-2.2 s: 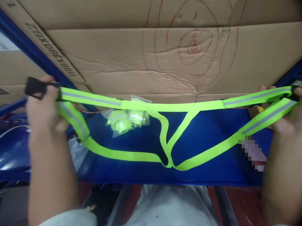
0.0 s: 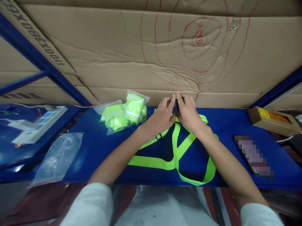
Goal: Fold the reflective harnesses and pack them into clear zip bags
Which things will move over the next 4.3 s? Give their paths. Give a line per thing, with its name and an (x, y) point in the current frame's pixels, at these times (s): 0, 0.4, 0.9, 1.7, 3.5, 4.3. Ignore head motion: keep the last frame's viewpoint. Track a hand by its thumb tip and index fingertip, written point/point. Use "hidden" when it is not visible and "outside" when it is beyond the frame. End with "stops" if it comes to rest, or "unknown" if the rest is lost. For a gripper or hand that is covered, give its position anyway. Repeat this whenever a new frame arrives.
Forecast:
neon green reflective harness: (177, 146) (176, 143) (174, 140) (177, 140) (156, 131) (162, 134)
left hand: (173, 114)/(176, 95) (174, 112)/(179, 93) (176, 117)/(188, 95) (179, 131)/(186, 89) (157, 136)/(163, 120) (125, 149)/(135, 137)
right hand: (180, 110)/(175, 91) (176, 112)/(173, 87) (184, 105)/(179, 97) (188, 104)/(190, 107) (201, 119)/(199, 121) (206, 118)/(207, 122)

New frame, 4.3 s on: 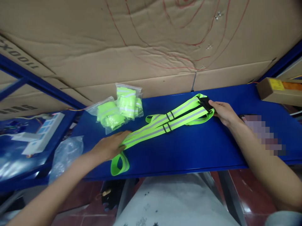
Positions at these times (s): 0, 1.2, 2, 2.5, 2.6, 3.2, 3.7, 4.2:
neon green reflective harness: (160, 126) (149, 126) (145, 130) (146, 130) (145, 131) (140, 133) (145, 136) (148, 133)
left hand: (125, 145)/(134, 132) (195, 122)/(192, 104) (199, 120)/(190, 102) (203, 123)/(193, 103) (203, 123)/(194, 103) (200, 121)/(193, 109) (198, 119)/(190, 107) (198, 120)/(191, 110)
right hand: (208, 101)/(209, 106) (204, 105)/(208, 112) (201, 115)/(203, 107) (202, 116)/(202, 111) (202, 112)/(203, 111) (205, 115)/(209, 114) (195, 114)/(195, 113) (193, 112)/(198, 108)

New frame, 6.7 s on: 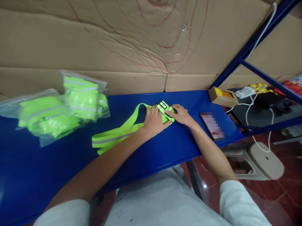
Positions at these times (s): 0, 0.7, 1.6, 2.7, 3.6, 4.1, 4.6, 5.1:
neon green reflective harness: (143, 122) (161, 114) (158, 120) (160, 113) (163, 111) (165, 111) stops
left hand: (171, 120)/(160, 110) (171, 119)/(162, 106) (174, 112)/(164, 97) (173, 122)/(168, 114) (162, 116)/(159, 108) (163, 116)/(160, 109) (163, 116)/(161, 106) (164, 117)/(162, 102)
right hand: (165, 112)/(170, 110) (174, 109)/(179, 102) (175, 105)/(173, 108) (169, 114)/(166, 108) (169, 107)/(168, 106) (168, 108)/(169, 104) (172, 103)/(176, 94) (163, 116)/(169, 102)

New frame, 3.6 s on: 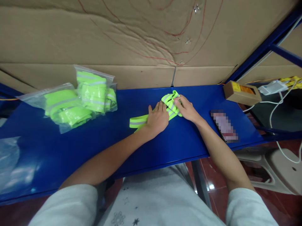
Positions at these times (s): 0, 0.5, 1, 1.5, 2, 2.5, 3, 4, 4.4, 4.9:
neon green reflective harness: (168, 107) (170, 107) (171, 106) (171, 106) (171, 109) (174, 109) (178, 107) (175, 118) (177, 117) (178, 117)
left hand: (167, 112)/(165, 104) (167, 112)/(165, 105) (168, 113)/(166, 102) (168, 113)/(167, 97) (174, 119)/(168, 101) (176, 119)/(171, 102) (176, 120)/(173, 106) (176, 120)/(175, 108) (177, 120)/(175, 107) (176, 121)/(177, 106)
right hand: (174, 103)/(173, 102) (173, 104)/(175, 100) (178, 99)/(183, 89) (168, 112)/(175, 97) (175, 100)/(175, 100) (172, 103)/(174, 102) (176, 101)/(179, 94) (175, 106)/(168, 105) (177, 107)/(173, 98) (174, 103)/(174, 104)

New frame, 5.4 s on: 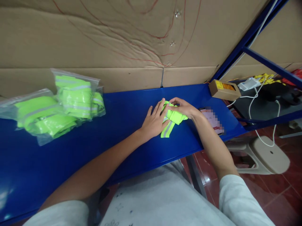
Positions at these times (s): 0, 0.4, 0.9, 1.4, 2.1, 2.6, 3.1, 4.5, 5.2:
neon green reflective harness: (173, 116) (172, 114) (167, 107) (173, 113) (174, 108) (173, 108) (142, 120) (145, 127) (146, 122)
clear zip bag: outside outside outside outside outside outside outside (109, 141) (100, 130)
left hand: (169, 120)/(169, 105) (172, 122)/(169, 104) (172, 126)/(171, 118) (171, 113)/(174, 114) (172, 113)/(172, 102) (170, 112)/(166, 102) (144, 128)/(136, 117) (74, 153)/(89, 147) (125, 152)/(129, 131)
right hand: (167, 107)/(169, 105) (168, 107)/(169, 102) (170, 110)/(166, 108) (175, 109)/(168, 101) (174, 111)/(175, 97) (173, 110)/(171, 101) (142, 133)/(140, 107) (146, 133)/(146, 116) (147, 126)/(149, 111)

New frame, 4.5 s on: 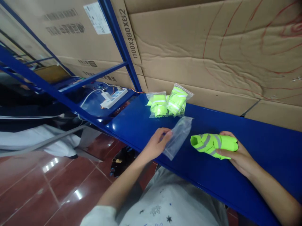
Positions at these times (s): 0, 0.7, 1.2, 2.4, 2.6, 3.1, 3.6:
neon green reflective harness: (215, 145) (218, 141) (222, 138) (215, 141) (211, 139) (205, 139) (192, 137)
clear zip bag: (178, 136) (179, 125) (185, 125) (191, 135) (190, 133) (190, 134) (190, 136)
left hand: (171, 132)/(172, 133) (187, 152)/(206, 139) (189, 137)/(204, 120) (204, 152)/(216, 134) (203, 149)/(213, 127) (207, 151)/(216, 129) (208, 148)/(218, 129)
right hand: (215, 150)/(219, 135) (221, 145)/(224, 132) (225, 141)/(229, 130) (211, 143)/(217, 132) (219, 135)/(215, 129) (213, 137)/(212, 135) (204, 146)/(202, 142)

